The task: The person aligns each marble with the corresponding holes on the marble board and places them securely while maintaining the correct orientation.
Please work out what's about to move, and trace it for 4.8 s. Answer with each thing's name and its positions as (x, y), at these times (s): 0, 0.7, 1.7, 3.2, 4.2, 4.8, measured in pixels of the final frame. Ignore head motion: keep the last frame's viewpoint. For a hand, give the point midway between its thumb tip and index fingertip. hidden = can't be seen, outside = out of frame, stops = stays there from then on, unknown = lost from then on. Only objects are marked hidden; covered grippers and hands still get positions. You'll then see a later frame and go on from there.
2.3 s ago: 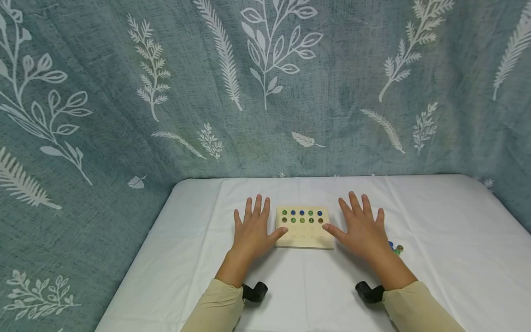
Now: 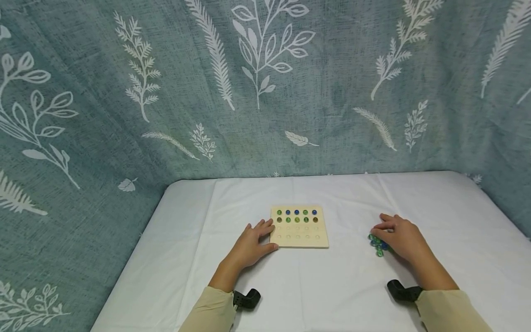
right hand: (374, 227) (369, 222) (322, 221) (319, 226) (365, 220) (370, 233)

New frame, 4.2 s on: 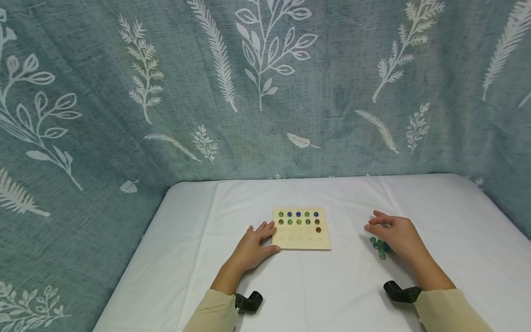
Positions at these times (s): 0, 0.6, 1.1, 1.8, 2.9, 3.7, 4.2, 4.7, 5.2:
green glass marble: (373, 240) hidden hidden hidden (316, 223) (308, 228) (308, 228) hidden hidden
right hand: (367, 222) (372, 235) (372, 238) (373, 238) (322, 221) (313, 227) (312, 227) unknown

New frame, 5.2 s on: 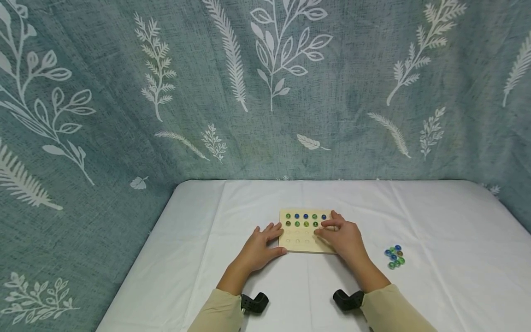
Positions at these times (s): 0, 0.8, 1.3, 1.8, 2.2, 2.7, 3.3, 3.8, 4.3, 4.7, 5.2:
dark blue marble: (398, 248) (398, 248) hidden hidden hidden hidden hidden hidden (314, 224) (310, 227) (306, 230)
right hand: (324, 225) (390, 228) (398, 241) (399, 242) (397, 243) (397, 243) (383, 229) (336, 222) (319, 223) (316, 225) (312, 228)

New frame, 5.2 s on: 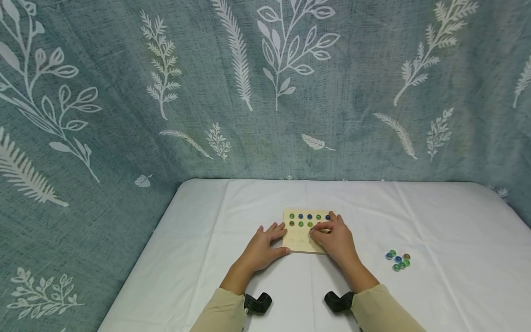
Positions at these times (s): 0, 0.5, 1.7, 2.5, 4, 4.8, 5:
teal blue marble: (389, 256) (389, 256) (389, 256) (389, 256) hidden (385, 249) (375, 240)
right hand: (316, 229) (315, 230) (326, 225) (379, 237) (385, 251) (382, 246) (373, 237)

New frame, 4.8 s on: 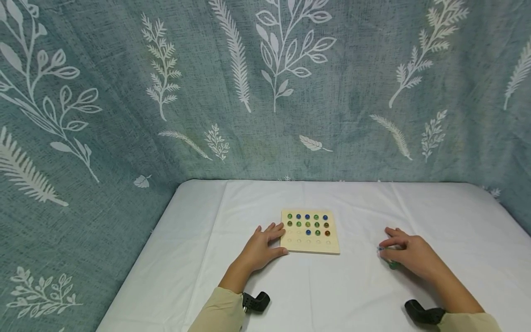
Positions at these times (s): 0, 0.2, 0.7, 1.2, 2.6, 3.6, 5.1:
teal blue marble: (381, 248) (371, 239) (326, 226) (304, 226) (298, 232) stops
right hand: (378, 245) (370, 237) (331, 223) (309, 224) (302, 231) (356, 216) (389, 249)

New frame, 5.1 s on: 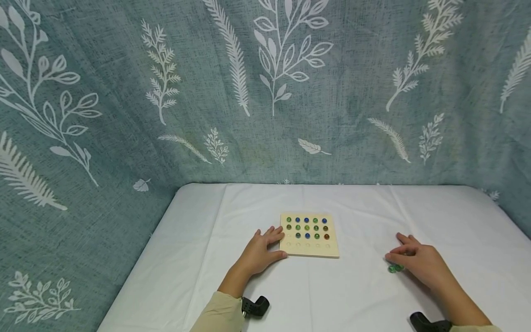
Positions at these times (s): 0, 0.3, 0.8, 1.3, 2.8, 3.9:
green glass marble: hidden hidden (385, 256) hidden (288, 235) (289, 235)
right hand: (388, 251) (387, 253) (388, 250) (363, 231) (292, 232) (317, 218)

